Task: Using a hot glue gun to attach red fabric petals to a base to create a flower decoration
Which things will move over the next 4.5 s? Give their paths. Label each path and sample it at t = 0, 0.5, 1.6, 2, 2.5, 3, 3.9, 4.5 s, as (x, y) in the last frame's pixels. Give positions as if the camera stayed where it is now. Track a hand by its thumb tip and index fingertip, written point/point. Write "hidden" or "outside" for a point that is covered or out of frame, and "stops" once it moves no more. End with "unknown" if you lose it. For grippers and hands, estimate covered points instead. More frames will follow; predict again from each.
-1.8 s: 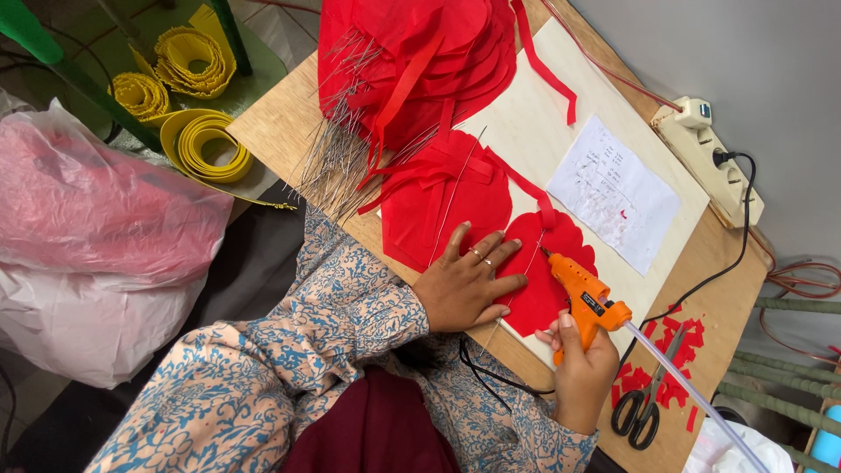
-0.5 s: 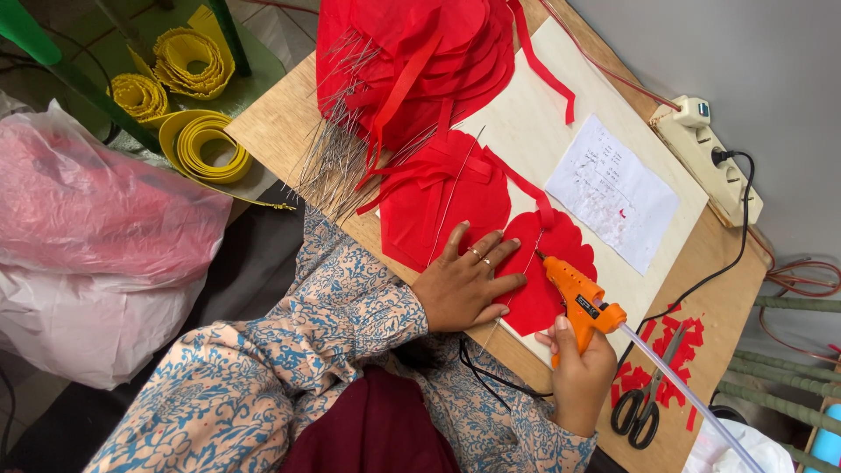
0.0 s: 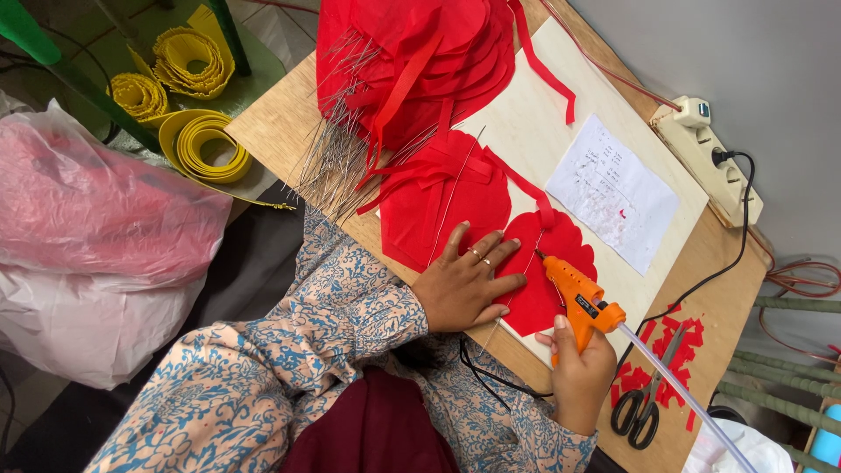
orange hot glue gun: (582, 297) (582, 296) (639, 207) (649, 232) stops
narrow red fabric strip: (530, 188) (530, 188) (530, 188) (551, 196) (550, 258) (545, 259) (541, 270) (537, 282)
right hand: (561, 317)/(553, 341) (560, 318)/(552, 337) (626, 213)/(626, 215) (545, 231)/(550, 220) (533, 276)/(535, 265) (539, 279)/(534, 271) (579, 284)/(554, 242) (560, 267)/(545, 234)

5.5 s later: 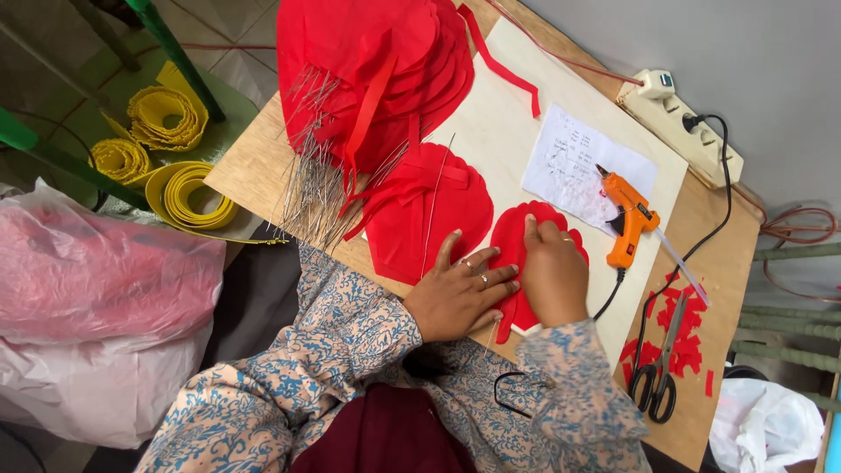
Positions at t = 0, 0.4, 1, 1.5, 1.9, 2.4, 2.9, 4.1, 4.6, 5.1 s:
narrow red fabric strip: (510, 301) (510, 301) (510, 301) (510, 301) (510, 301) (510, 301) (510, 301) (510, 301) (541, 251) (559, 225)
left hand: (503, 313)/(513, 283) (500, 315)/(507, 283) (492, 223)/(512, 207) (510, 166)/(519, 139) (496, 178)/(504, 161) (492, 242)/(510, 225) (502, 246)/(520, 240) (503, 254)/(533, 234) (506, 264)/(528, 231) (509, 262)/(529, 245)
right hand: (539, 256)/(531, 218) (532, 270)/(526, 231) (547, 290)/(527, 244) (538, 294)/(518, 243) (530, 268)/(528, 225) (565, 288)/(539, 236) (537, 290)/(523, 260) (528, 277)/(545, 265) (531, 262)/(540, 250) (570, 227)/(573, 192)

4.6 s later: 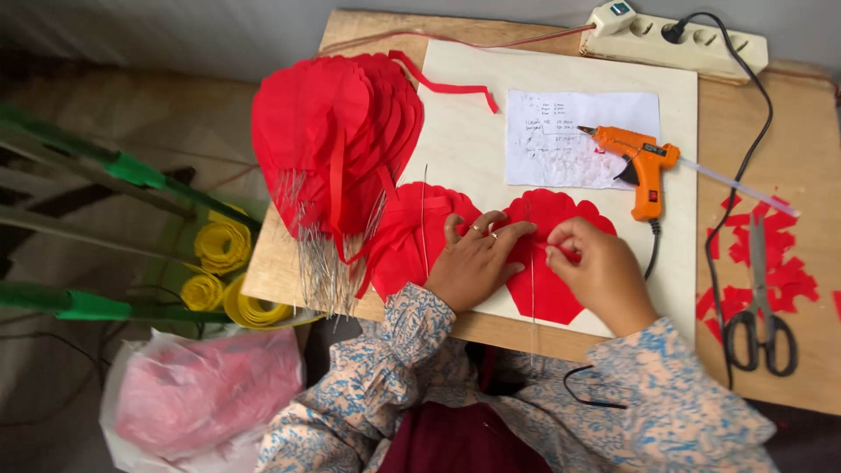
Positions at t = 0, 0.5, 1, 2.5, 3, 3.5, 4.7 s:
orange hot glue gun: (641, 154) (641, 154) (651, 161) (594, 287) stops
narrow red fabric strip: (543, 246) (548, 214) (562, 230) (549, 211) stops
left hand: (520, 268)/(529, 228) (524, 264)/(539, 240) (524, 267)/(535, 227) (537, 290)/(535, 214) stops
right hand: (550, 255)/(554, 240) (563, 212)/(556, 175) (640, 202)/(664, 208) (595, 320)/(578, 328) (592, 317)/(578, 311) stops

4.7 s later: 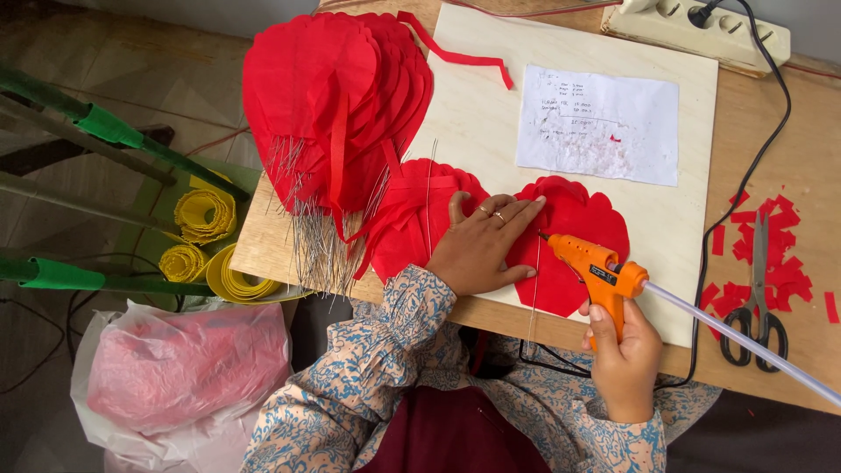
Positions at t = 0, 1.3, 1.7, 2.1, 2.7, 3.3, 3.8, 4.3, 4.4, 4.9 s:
orange hot glue gun: (601, 272) (599, 275) (602, 279) (577, 271) (567, 278) (612, 281) (605, 270) (597, 267) stops
narrow red fabric strip: (553, 193) (538, 194) stops
left hand: (537, 272)/(541, 198) (521, 222)/(530, 171) (528, 220)/(556, 182) (666, 355)/(698, 351) (641, 331)/(643, 339) (531, 313)/(522, 270) stops
right hand: (597, 306)/(585, 300) (603, 310)/(590, 299) (602, 315)/(590, 313) (600, 385)/(595, 366) (612, 328)/(602, 323) (593, 308)/(593, 298) (599, 294)/(588, 304) (592, 290)/(579, 297) stops

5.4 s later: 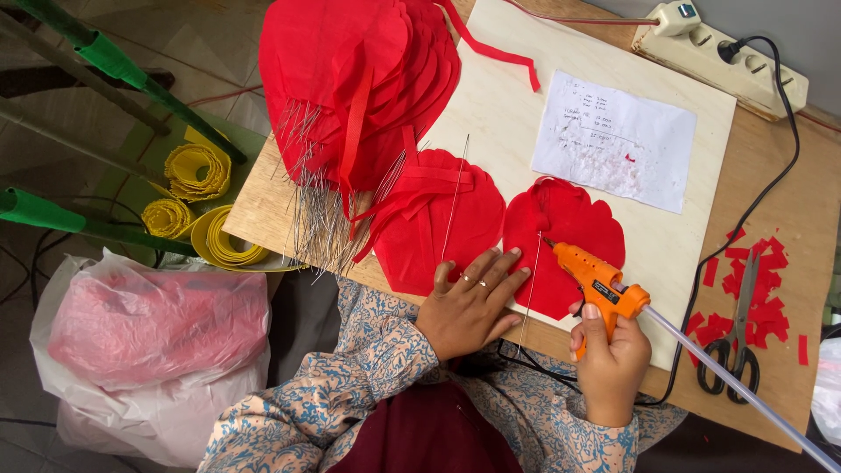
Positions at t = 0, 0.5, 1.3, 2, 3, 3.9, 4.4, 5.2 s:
orange hot glue gun: (601, 285) (600, 286) (601, 288) (595, 288) (599, 297) (593, 297) (596, 304) (598, 306)
left hand: (521, 315)/(525, 268) (522, 314)/(525, 268) (522, 314)/(526, 268) (522, 314)/(526, 267) (522, 313)/(526, 267) (523, 314)/(526, 266) (522, 313)/(527, 267) (526, 315)/(539, 279)
right hand: (592, 305)/(577, 311) (589, 306)/(576, 317) (589, 308)/(576, 319) (582, 308)/(572, 323) (586, 317)/(576, 332) (580, 321)/(571, 334) (582, 326)/(575, 342) (583, 328)/(577, 341)

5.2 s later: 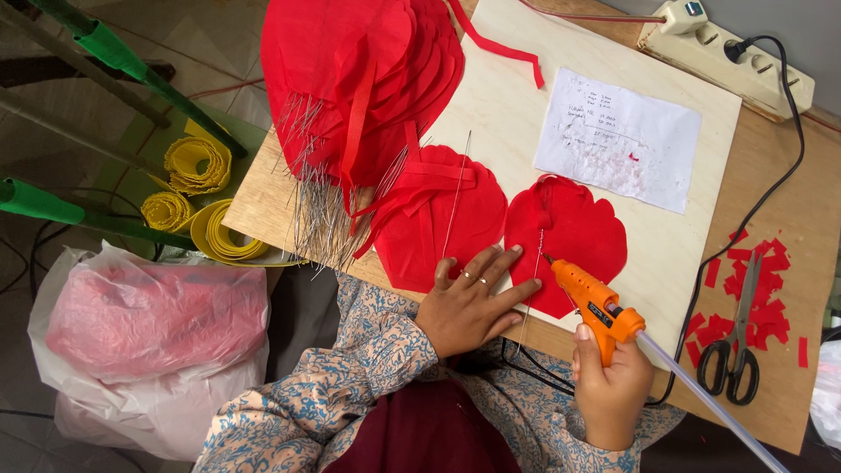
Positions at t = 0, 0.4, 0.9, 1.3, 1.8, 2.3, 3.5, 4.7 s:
right hand: (583, 328)/(576, 341) (577, 327)/(572, 334) (578, 327)/(571, 336) (583, 326)/(571, 331) (578, 327)/(567, 326) (580, 333)/(572, 336) (581, 334)/(577, 325) (579, 335)/(587, 331)

